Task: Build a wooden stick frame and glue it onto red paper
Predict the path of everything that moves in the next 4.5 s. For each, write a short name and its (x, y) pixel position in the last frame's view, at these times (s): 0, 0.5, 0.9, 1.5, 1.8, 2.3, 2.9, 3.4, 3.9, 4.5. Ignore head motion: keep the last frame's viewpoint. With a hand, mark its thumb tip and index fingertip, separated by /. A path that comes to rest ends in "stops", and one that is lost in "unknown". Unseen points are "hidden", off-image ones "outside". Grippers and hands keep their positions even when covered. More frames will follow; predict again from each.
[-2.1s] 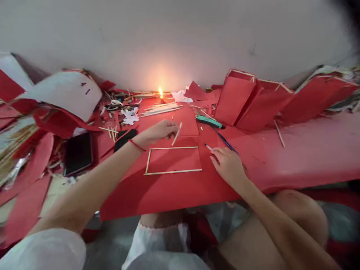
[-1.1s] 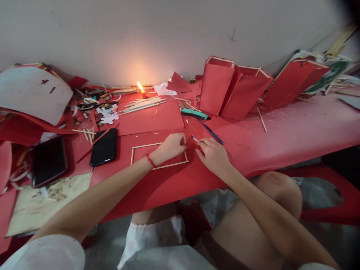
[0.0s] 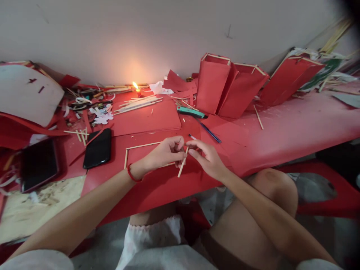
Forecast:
short wooden stick: (183, 163) (187, 157) (185, 159) (185, 156) (186, 152) (185, 149) (184, 146) (181, 144) (170, 150) (181, 150)
left hand: (189, 155)/(178, 150) (192, 162)/(184, 165) (184, 160)/(183, 165) (180, 155)/(181, 160) (184, 152)/(181, 161) (177, 153)/(179, 161) (177, 149)/(180, 155) (180, 146)/(177, 158) (175, 137)/(171, 138) (177, 135)/(176, 135)
right hand: (189, 149)/(185, 147) (188, 153)/(192, 160) (189, 155)/(192, 161) (188, 150)/(191, 157) (188, 149)/(191, 155) (192, 152)/(193, 157) (187, 147)/(190, 155) (201, 134)/(204, 141) (188, 113)/(185, 102) (179, 147)/(183, 143)

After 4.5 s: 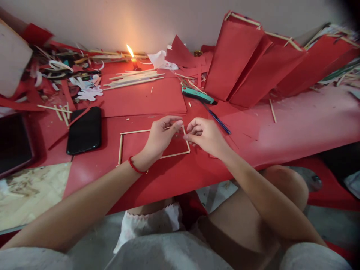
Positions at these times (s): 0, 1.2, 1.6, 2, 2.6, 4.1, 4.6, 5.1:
left hand: (183, 122)/(181, 122) (172, 142)/(177, 142) (170, 143)/(176, 143) (175, 142)/(176, 143) (173, 142)/(176, 146) (187, 150)/(178, 126) (188, 156)/(183, 129) (185, 153)/(179, 129)
right hand: (183, 136)/(189, 132) (184, 137)/(184, 139) (188, 136)/(189, 140) (184, 134)/(185, 137) (186, 138)/(187, 142) unknown

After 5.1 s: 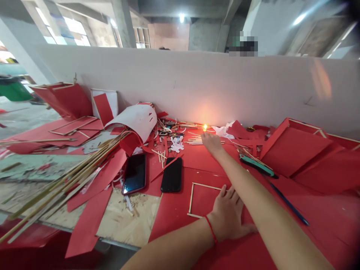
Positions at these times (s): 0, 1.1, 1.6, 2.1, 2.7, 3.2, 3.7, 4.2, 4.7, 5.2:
slim blue craft knife: (289, 203) (289, 203) (289, 203) (289, 203) (289, 203) (281, 188) (321, 209) (293, 234) (297, 234) (291, 231)
left hand: (258, 227)/(245, 193) (240, 200)/(237, 181) (241, 200)/(236, 180) (243, 201)/(248, 191) (243, 203)/(255, 208) (237, 203)/(253, 209) (241, 203)/(254, 210) (246, 209)/(255, 214) (248, 209)/(252, 215) (247, 210)/(253, 210)
right hand: (200, 140)/(201, 136) (259, 226)/(250, 214) (262, 228)/(251, 219) (261, 228)/(249, 213) (261, 229)/(251, 212) (289, 196)/(295, 197) (329, 220)/(326, 220) (296, 232)/(313, 247) (299, 230)/(318, 248) (294, 226)/(314, 246)

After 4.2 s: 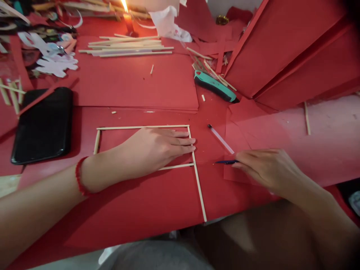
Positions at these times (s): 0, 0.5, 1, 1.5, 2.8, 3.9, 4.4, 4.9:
long wooden stick: (196, 173) (197, 169) (197, 168) (196, 169) (195, 169) (235, 166) (228, 173) (233, 181)
slim blue craft knife: (231, 162) (233, 161) (229, 160) (227, 159) (250, 133) stops
left hand: (182, 155)/(195, 155) (183, 156)/(191, 158) (183, 157)/(192, 152) (182, 155)/(194, 156) (183, 158)/(197, 155) (235, 168)/(231, 173) (220, 171)/(221, 182) (230, 179)/(229, 192)

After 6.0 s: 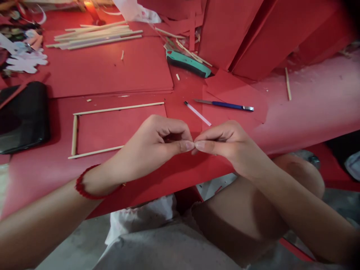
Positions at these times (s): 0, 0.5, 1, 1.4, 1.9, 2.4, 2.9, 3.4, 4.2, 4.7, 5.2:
long wooden stick: (194, 145) (198, 142) (193, 138) (193, 122) (168, 117) (136, 110) (146, 112) (138, 93) (126, 104) (131, 106) (132, 107)
translucent glue stick with burnt tip: (197, 113) (197, 113) (197, 113) (197, 113) (197, 113) (196, 113) (194, 112) outside outside outside outside
wooden stick offcut: hidden hidden hidden hidden (284, 23) (220, 81) stops
left hand: (193, 143)/(188, 154) (212, 142)/(192, 155) (187, 134)/(184, 148) (182, 123)/(181, 136) (145, 85)/(151, 89) (139, 74)/(146, 79) (138, 81)/(134, 88) (112, 59)/(128, 91) (117, 71)/(113, 99) (117, 70)/(118, 104) (117, 70)/(120, 105)
right hand: (192, 144)/(194, 156) (195, 142)/(198, 157) (199, 137)/(200, 152) (201, 128)/(194, 137) (296, 14)/(262, 36) (131, 80)/(141, 92) (191, 112)/(196, 115) outside outside outside outside

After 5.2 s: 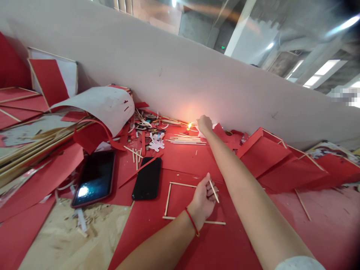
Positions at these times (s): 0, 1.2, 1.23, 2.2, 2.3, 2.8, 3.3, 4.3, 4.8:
long wooden stick: (214, 191) (213, 192) (213, 192) (210, 199) (210, 200) (209, 201) stops
translucent glue stick with burnt tip: (195, 124) (238, 146) (241, 150) (232, 186) (232, 187) (230, 187) (237, 195) (230, 198) (247, 200)
right hand: (194, 122)/(198, 120) (239, 143)/(236, 144) (244, 148)/(241, 150) (229, 183)/(230, 189) (229, 183)/(229, 189) (227, 184)/(227, 191) (237, 191)/(237, 201) (226, 197)/(229, 205) (249, 195)/(244, 204)

